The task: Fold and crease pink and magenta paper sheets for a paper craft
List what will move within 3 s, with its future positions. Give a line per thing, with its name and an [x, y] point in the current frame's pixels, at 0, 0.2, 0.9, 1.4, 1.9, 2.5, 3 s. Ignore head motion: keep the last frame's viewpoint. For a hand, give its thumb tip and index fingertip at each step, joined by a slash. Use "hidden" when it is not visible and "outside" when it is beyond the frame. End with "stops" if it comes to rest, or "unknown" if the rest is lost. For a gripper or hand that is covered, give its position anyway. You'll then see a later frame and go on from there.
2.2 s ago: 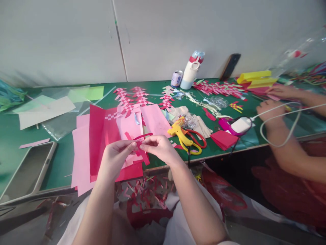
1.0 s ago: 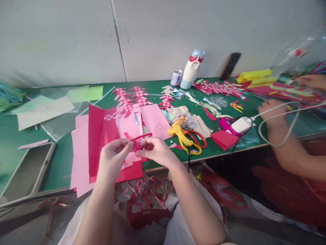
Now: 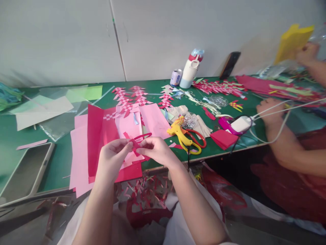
left hand: [133, 142]/[132, 144] [132, 142]/[130, 143] [123, 138]/[121, 139] [122, 139]/[121, 139] [122, 139]/[120, 139] [123, 139]/[121, 139] [125, 139]/[123, 140]
right hand: [134, 151]/[138, 151] [134, 152]/[138, 151] [136, 152]/[137, 152] [137, 153]/[137, 151] [137, 155]/[137, 151] [140, 153]/[138, 150] [142, 153]/[141, 150]

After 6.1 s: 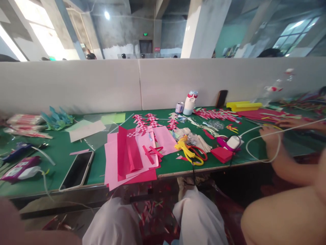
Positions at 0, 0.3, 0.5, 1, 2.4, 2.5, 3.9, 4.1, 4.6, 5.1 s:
large creased magenta sheet: [124, 154] [124, 154] [124, 154] [124, 154] [124, 154] [124, 154] [127, 151] [128, 148] [126, 151] [125, 148]

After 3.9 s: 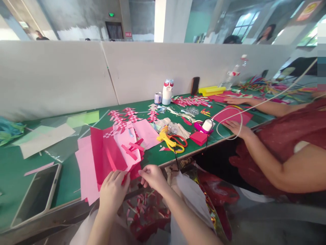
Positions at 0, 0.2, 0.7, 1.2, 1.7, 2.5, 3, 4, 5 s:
square pink paper sheet: [89, 174] [89, 174] [89, 174] [89, 174] [89, 174] [85, 171] [98, 170] [92, 166] [87, 185]
square pink paper sheet: [84, 142] [84, 142] [84, 142] [84, 142] [84, 142] [84, 142] [84, 142] [106, 179] [104, 179]
large creased magenta sheet: [103, 155] [104, 152] [101, 156] [100, 152] [100, 158] [99, 154] [101, 142] [101, 150] [104, 163]
small pale pink paper: [126, 145] [126, 145] [126, 145] [126, 145] [122, 148] [117, 151] stops
left hand: [128, 174]/[127, 175] [116, 167]/[115, 169] [128, 177]/[128, 177] [125, 176]/[121, 174] [96, 199]/[93, 195] [83, 181]/[86, 177] [88, 200]/[86, 193] [93, 199]/[97, 197] [86, 190]/[89, 184]
right hand: [139, 171]/[141, 176] [141, 170]/[144, 177] [148, 167]/[150, 174] [142, 159]/[145, 165] [133, 150]/[133, 154] [120, 167]/[125, 157] [122, 163]/[120, 164] [128, 162]/[124, 163] [127, 187]/[122, 184]

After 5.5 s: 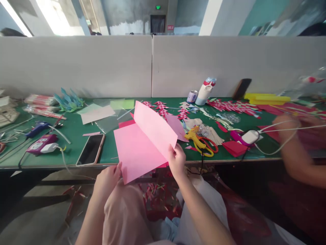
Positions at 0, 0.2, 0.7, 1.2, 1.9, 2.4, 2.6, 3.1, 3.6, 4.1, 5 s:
square pink paper sheet: [155, 131] [161, 127] [123, 156] [121, 161] [119, 168] [128, 165] [128, 166] [128, 166] [124, 161] [136, 154] [157, 138]
square pink paper sheet: [138, 153] [139, 153] [154, 155] [154, 155] [154, 155] [154, 155] [154, 155] [154, 155] [154, 155] [154, 155] [140, 139]
large creased magenta sheet: [137, 142] [137, 142] [137, 141] [137, 142] [137, 143] [154, 133] [157, 130] [155, 132] [136, 141] [137, 130] hidden
left hand: [123, 165]/[119, 178] [128, 168]/[122, 178] [123, 167]/[120, 179] [122, 166]/[121, 161] [113, 172]/[114, 164] [109, 176]/[111, 167] [108, 176]/[110, 169] [108, 177]/[109, 169] [123, 164]/[123, 160] [118, 158]/[122, 160] [148, 162]/[149, 149]
right hand: [171, 146]/[166, 147] [175, 143]/[170, 144] [151, 163]/[145, 163] [139, 184]/[144, 171] [141, 174]/[139, 166] [169, 139]/[166, 139] [174, 137]/[171, 137] [171, 139]/[169, 139] [147, 162]/[145, 161] [155, 158]/[146, 151] [162, 149]/[159, 145]

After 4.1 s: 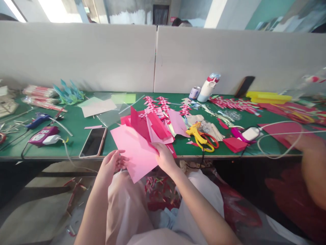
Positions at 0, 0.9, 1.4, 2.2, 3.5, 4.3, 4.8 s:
square pink paper sheet: [139, 147] [160, 132] [150, 126] [149, 123] [137, 152] [136, 140] [136, 140]
square pink paper sheet: [140, 168] [144, 132] [138, 145] [142, 132] [125, 136] stops
large creased magenta sheet: [139, 124] hidden hidden hidden [145, 135] [148, 128] [148, 128]
left hand: [121, 150]/[124, 152] [151, 155]/[152, 143] [125, 151]/[121, 158] [138, 125]/[131, 121] [132, 155]/[126, 149] [139, 145]/[138, 144] [155, 155]/[158, 154]
right hand: [157, 152]/[148, 144] [164, 143]/[161, 139] [162, 146]/[156, 141] [159, 143]/[157, 136] [159, 157]/[152, 154] [174, 139]/[170, 135] [172, 134]/[172, 132]

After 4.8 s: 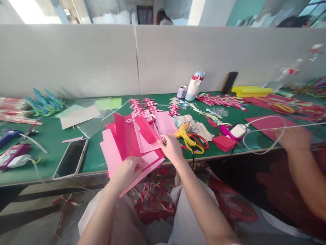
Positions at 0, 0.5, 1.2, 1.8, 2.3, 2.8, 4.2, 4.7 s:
square pink paper sheet: [113, 157] [113, 157] [113, 157] [113, 157] [116, 169] [115, 170] [56, 172] [96, 159]
small folded magenta paper: [147, 130] [143, 133] [132, 142] [165, 127] [161, 130] stops
left hand: [141, 166]/[145, 164] [144, 164]/[146, 164] [138, 150]/[138, 150] [109, 163]/[106, 175] [113, 169]/[108, 182] [110, 169]/[108, 180] [43, 161]/[40, 161] [56, 144]/[65, 145]
right hand: [159, 140]/[160, 137] [156, 144]/[153, 143] [147, 150]/[143, 148] [177, 135]/[177, 133] [165, 141]/[163, 139] [143, 157]/[140, 157] [148, 156]/[144, 154] [148, 151]/[142, 158]

